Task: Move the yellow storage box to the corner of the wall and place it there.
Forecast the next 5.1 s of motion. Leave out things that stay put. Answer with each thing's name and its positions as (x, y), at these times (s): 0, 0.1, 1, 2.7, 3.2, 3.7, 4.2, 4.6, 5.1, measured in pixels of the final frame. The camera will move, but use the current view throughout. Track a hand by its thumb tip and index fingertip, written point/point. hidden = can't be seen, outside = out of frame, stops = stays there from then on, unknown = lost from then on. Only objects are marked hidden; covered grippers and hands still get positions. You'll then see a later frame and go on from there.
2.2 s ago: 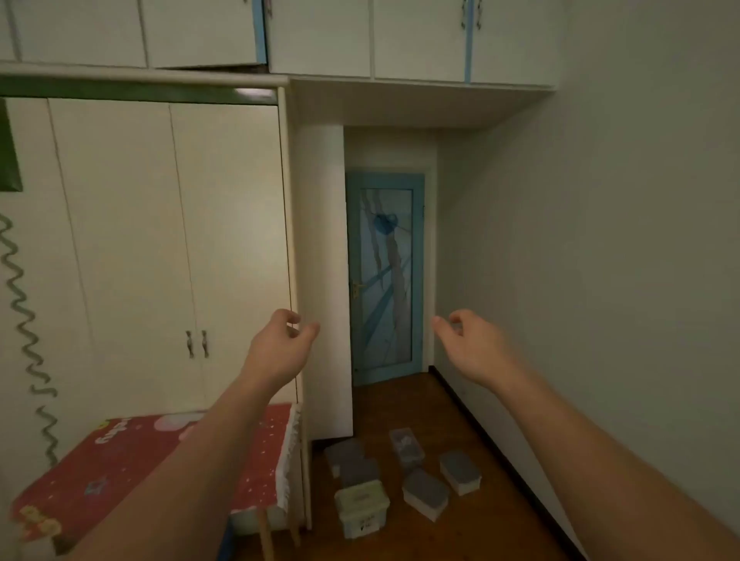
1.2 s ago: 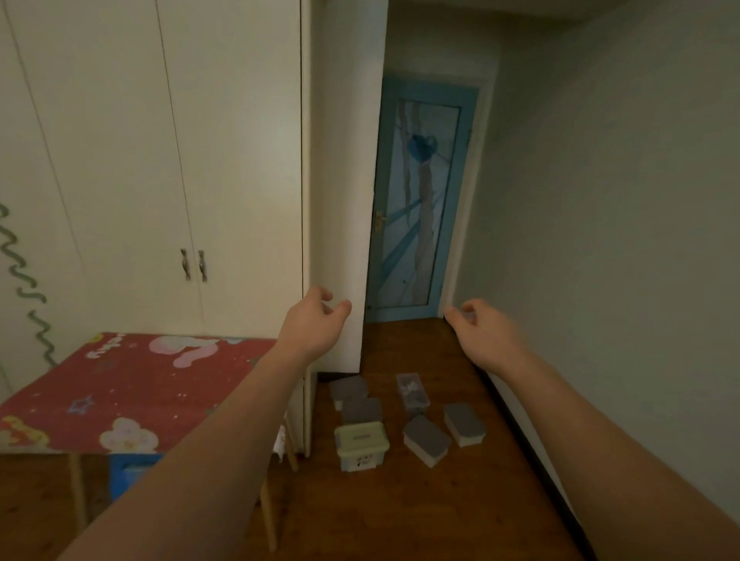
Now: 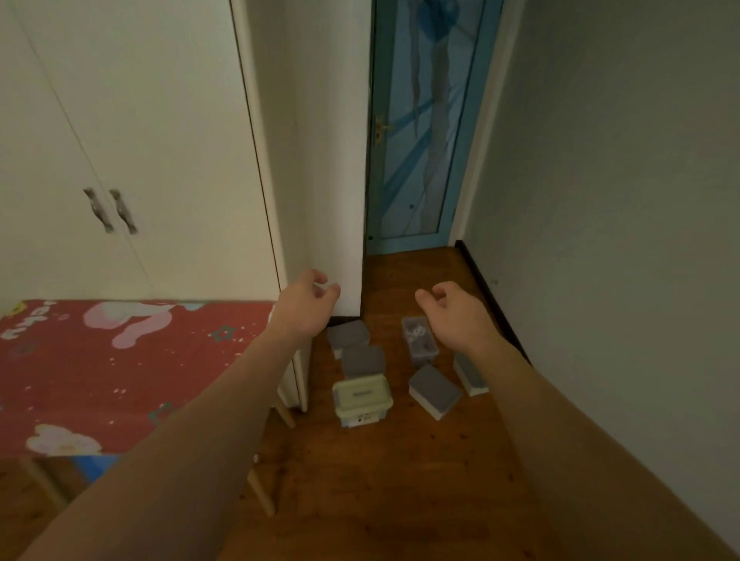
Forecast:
yellow-lidded storage box: (363, 399) (363, 399) (363, 399) (363, 399) (363, 400) (365, 408) (364, 400) (364, 380) (363, 353)
left hand: (338, 280)/(326, 277) (355, 277)/(343, 275) (357, 285)/(349, 286) (347, 368)/(342, 370) (339, 387)/(334, 387) (339, 396)/(334, 399) (339, 392)/(331, 390) (337, 371)/(329, 369) (333, 344)/(323, 342)
right hand: (422, 287)/(435, 283) (433, 279)/(444, 276) (417, 281)/(425, 285) (385, 358)/(390, 362) (378, 376)/(386, 373) (380, 392)/(387, 383) (380, 388)/(387, 376) (383, 362)/(390, 350) (385, 331)/(389, 320)

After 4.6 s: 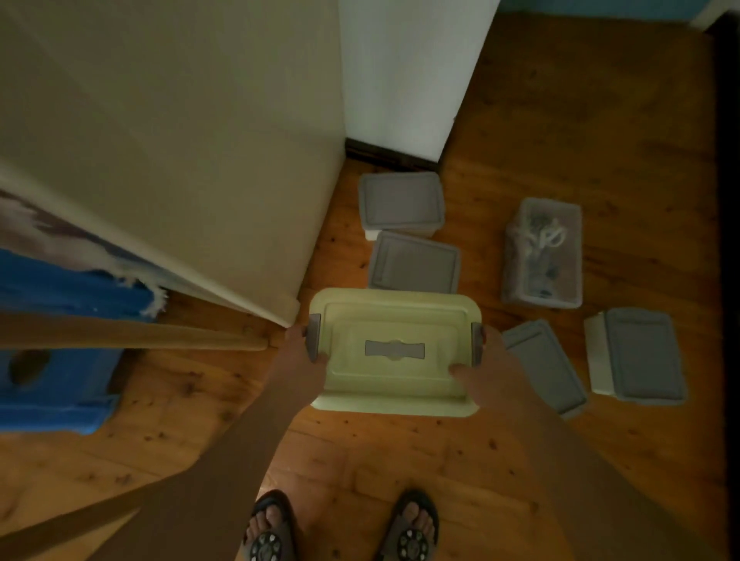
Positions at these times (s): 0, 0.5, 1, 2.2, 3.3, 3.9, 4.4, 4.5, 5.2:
yellow-lidded storage box: (394, 350) (403, 362) (329, 524) hidden hidden hidden hidden hidden hidden
left hand: (323, 350)/(310, 329) (273, 384)/(248, 341) unknown
right hand: (453, 364)/(484, 324) (514, 389)/(543, 314) unknown

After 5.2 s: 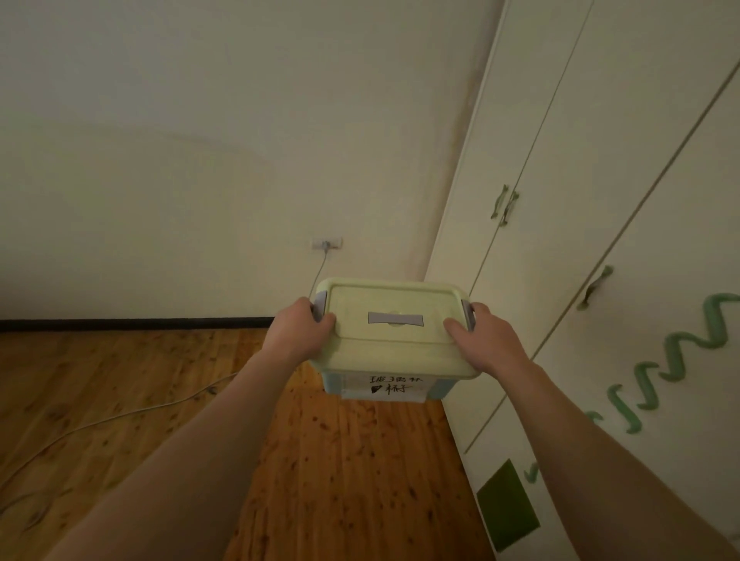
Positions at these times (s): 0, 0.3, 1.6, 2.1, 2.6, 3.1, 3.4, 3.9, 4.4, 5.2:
yellow-lidded storage box: (394, 333) (389, 306) (397, 251) (412, 249) (406, 264) (401, 277) (400, 283) (399, 294) (398, 310) (393, 324)
left hand: (331, 311)/(318, 314) (333, 285)/(322, 288) (366, 232)/(356, 233) (385, 234)/(375, 235) (380, 250)/(372, 250) (376, 265)/(369, 262) (377, 274)/(371, 271) (379, 289)/(374, 285) (380, 307)/(376, 303) (378, 322)/(374, 314)
right hand: (448, 315)/(468, 306) (433, 290)/(451, 284) (424, 240)/(437, 239) (437, 238)/(446, 237) (427, 254)/(437, 251) (419, 266)/(429, 262) (417, 273)/(427, 269) (416, 283)/(425, 279) (414, 301)/(423, 296) (407, 319)/(415, 311)

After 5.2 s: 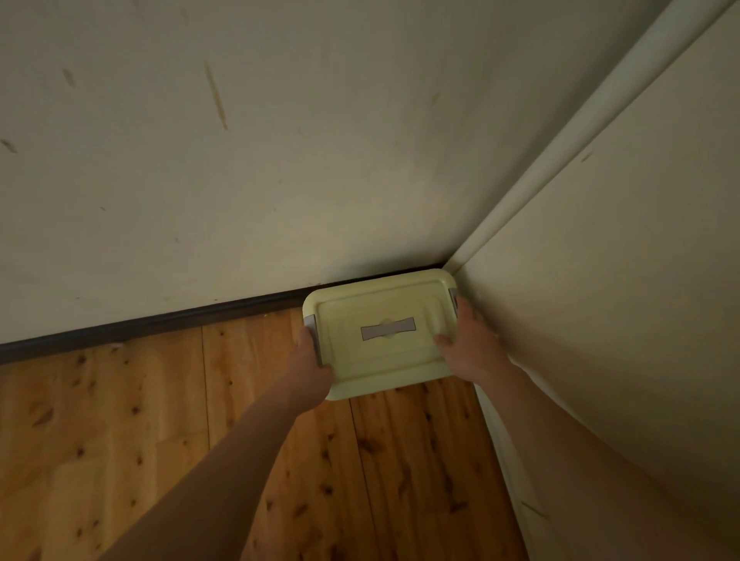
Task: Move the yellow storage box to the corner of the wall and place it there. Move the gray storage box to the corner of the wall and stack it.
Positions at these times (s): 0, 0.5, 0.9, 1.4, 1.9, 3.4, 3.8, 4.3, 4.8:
left hand: (329, 367)/(315, 321) (339, 352)/(322, 316) (337, 354)/(315, 321) (342, 343)/(319, 313) (343, 359)/(307, 325) unknown
right hand: (435, 336)/(460, 294) (430, 338)/(451, 290) (432, 338)/(448, 288) (430, 326)/(449, 287) (457, 331)/(482, 299) unknown

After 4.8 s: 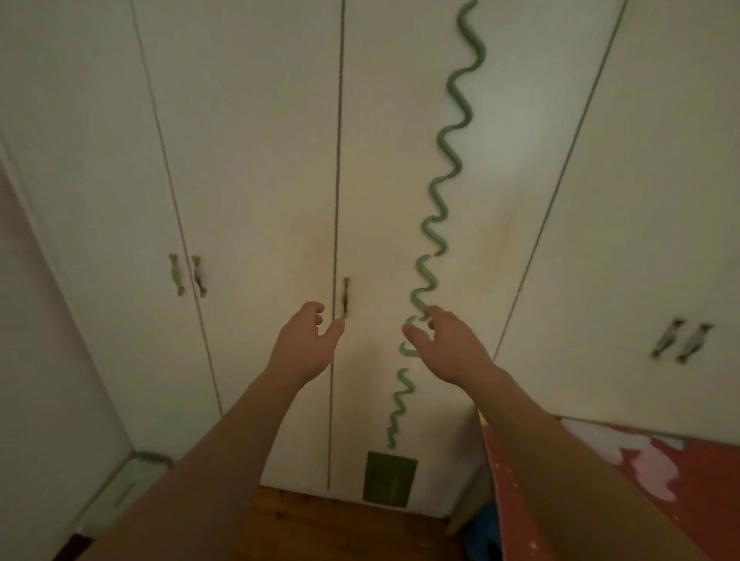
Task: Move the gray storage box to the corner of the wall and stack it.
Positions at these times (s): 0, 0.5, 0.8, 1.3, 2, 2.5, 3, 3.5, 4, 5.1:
left hand: (340, 317)/(322, 306) (569, 356)/(538, 335) outside/(734, 395) outside outside outside outside outside outside outside
right hand: (406, 322)/(425, 306) (681, 386)/(697, 368) outside outside outside outside outside outside outside outside

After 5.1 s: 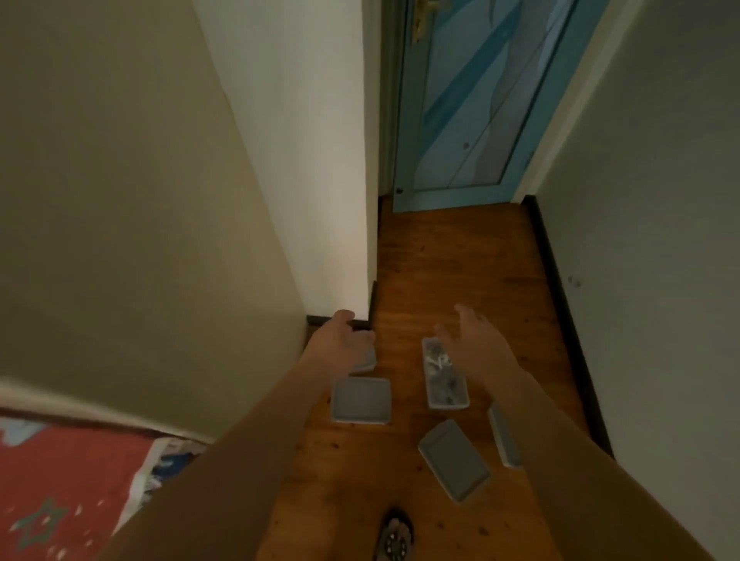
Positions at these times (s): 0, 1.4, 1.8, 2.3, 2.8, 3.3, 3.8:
gray-lidded storage box: (361, 400) (361, 400) (361, 400) (362, 402) (363, 402) (369, 378) (368, 345)
left hand: (371, 331)/(353, 317) (347, 388)/(334, 383) (346, 395)/(334, 387) (343, 395)/(339, 384) (342, 399)/(336, 389) (353, 378)/(334, 352) (351, 348)/(320, 314)
right hand: (438, 322)/(458, 302) (379, 385)/(389, 381) (378, 394)/(389, 386) (377, 397)/(391, 385) (378, 399)/(392, 383) (385, 371)/(400, 350) (388, 335)/(405, 306)

